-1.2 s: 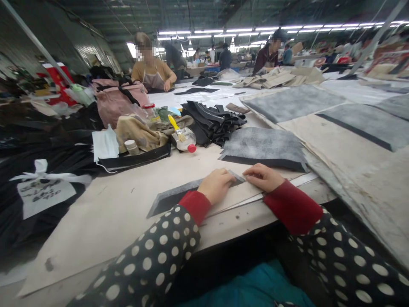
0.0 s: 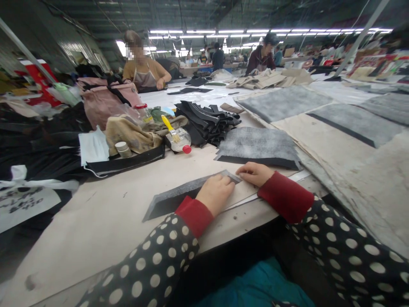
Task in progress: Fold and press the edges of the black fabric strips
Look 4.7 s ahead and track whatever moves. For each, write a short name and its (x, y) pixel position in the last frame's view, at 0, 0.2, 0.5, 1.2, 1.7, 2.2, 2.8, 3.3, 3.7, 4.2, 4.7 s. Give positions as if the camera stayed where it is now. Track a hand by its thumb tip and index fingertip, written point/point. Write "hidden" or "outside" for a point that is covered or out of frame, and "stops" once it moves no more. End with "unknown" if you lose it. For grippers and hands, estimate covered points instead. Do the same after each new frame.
left hand: (231, 190)/(235, 188) (231, 190)/(234, 189) (232, 187)/(231, 189) (234, 183)/(231, 185) (219, 176)/(219, 180) (231, 188)/(231, 187) (232, 187)/(234, 188) (233, 188)/(237, 186) stops
right hand: (241, 176)/(236, 176) (243, 179)/(239, 179) (240, 180)/(240, 179) (237, 179)/(234, 182) (237, 178)/(234, 180) (236, 173)/(241, 181) (241, 178)/(242, 182) (236, 180)/(238, 180) (237, 182)/(237, 178) (238, 180)/(232, 178) (238, 182)/(233, 182)

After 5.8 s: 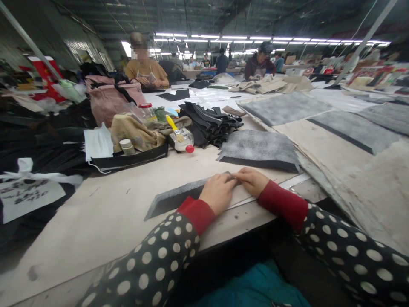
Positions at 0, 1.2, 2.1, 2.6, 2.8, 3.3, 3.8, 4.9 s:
black fabric strip with gray edging: (190, 190) (189, 190) (187, 190) (202, 188) (203, 188) (202, 191) (195, 192) (185, 196)
left hand: (231, 189)/(237, 182) (217, 178)/(221, 173) (217, 178)/(220, 180) (205, 180)/(211, 177) (202, 181)/(208, 179) (200, 183)/(208, 183) (187, 186)/(195, 184) (173, 192)/(181, 190)
right hand: (239, 179)/(229, 177) (233, 177)/(226, 173) (232, 177)/(223, 178) (220, 182)/(225, 180) (220, 181)/(218, 177) (213, 185)/(214, 186) (210, 185)/(200, 182) (192, 191)/(189, 194)

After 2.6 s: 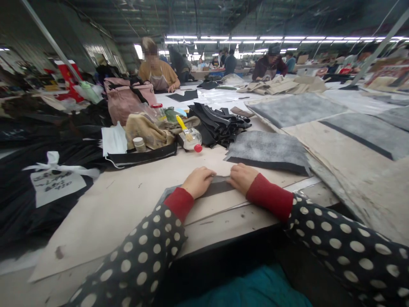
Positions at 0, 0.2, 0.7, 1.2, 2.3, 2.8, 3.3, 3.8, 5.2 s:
black fabric strip with gray edging: (210, 187) (210, 187) (209, 189) (203, 190) (194, 193) (187, 194) (187, 195) (185, 196) (229, 215)
left hand: (212, 179)/(218, 176) (209, 180)/(216, 178) (208, 181)/(216, 182) (195, 184)/(203, 182) (182, 188)/(189, 187) (170, 189)/(177, 184) (167, 191)/(178, 191) (174, 195)/(181, 193) (190, 181)/(191, 167)
right hand: (227, 181)/(233, 180) (228, 181)/(225, 177) (221, 184)/(221, 185) (217, 184)/(208, 181) (200, 189)/(197, 191) (195, 190)/(189, 188) (189, 191)/(188, 194) (190, 191)/(188, 194) (243, 191)/(231, 187)

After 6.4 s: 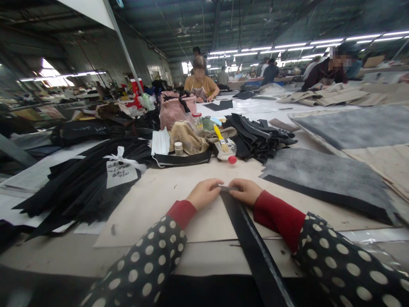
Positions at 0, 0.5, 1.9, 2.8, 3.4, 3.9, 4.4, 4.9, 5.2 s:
black fabric strip with gray edging: (253, 246) (256, 248) (255, 256) (241, 231) (254, 244) (268, 251) (263, 248) (260, 250) (262, 254)
left hand: (219, 190)/(225, 186) (218, 190)/(224, 191) (229, 195)/(234, 193) (230, 199)/(234, 199) (231, 196)/(231, 194) (234, 190)/(233, 193) (235, 186)/(236, 190) (238, 187)/(237, 192) (238, 190)/(237, 193)
right hand: (232, 194)/(229, 191) (235, 193)/(229, 191) (242, 194)/(237, 192) (243, 198)/(236, 198) (236, 202)/(239, 196) (237, 193)/(239, 196) (239, 191)/(237, 197) (238, 193)/(240, 200) (236, 195)/(237, 199)

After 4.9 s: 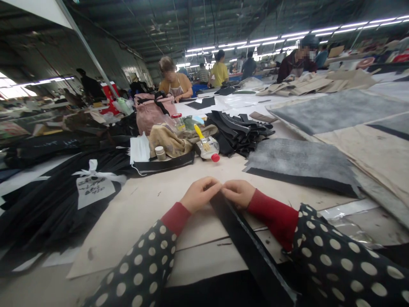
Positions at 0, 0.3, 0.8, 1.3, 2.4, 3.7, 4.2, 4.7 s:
black fabric strip with gray edging: (249, 243) (251, 247) (257, 240) (249, 233) (230, 125) stops
black fabric strip with gray edging: (298, 179) (298, 179) (298, 179) (298, 179) (298, 179) (309, 192) (321, 169) (335, 139)
left hand: (220, 186)/(220, 190) (220, 189)/(220, 191) (218, 184)/(217, 190) (211, 180)/(210, 186) (204, 177)/(206, 177) (260, 189)/(263, 187) (257, 182)/(258, 178) (228, 180)/(233, 171)

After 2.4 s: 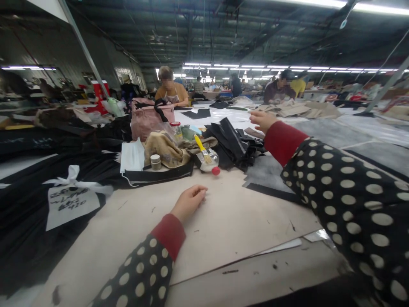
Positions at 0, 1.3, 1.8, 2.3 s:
black fabric strip with gray edging: (272, 192) (316, 213) (328, 193) (344, 167)
left hand: (207, 191)/(208, 191) (265, 207)/(266, 204) (261, 199)/(260, 195) (231, 195)/(235, 186)

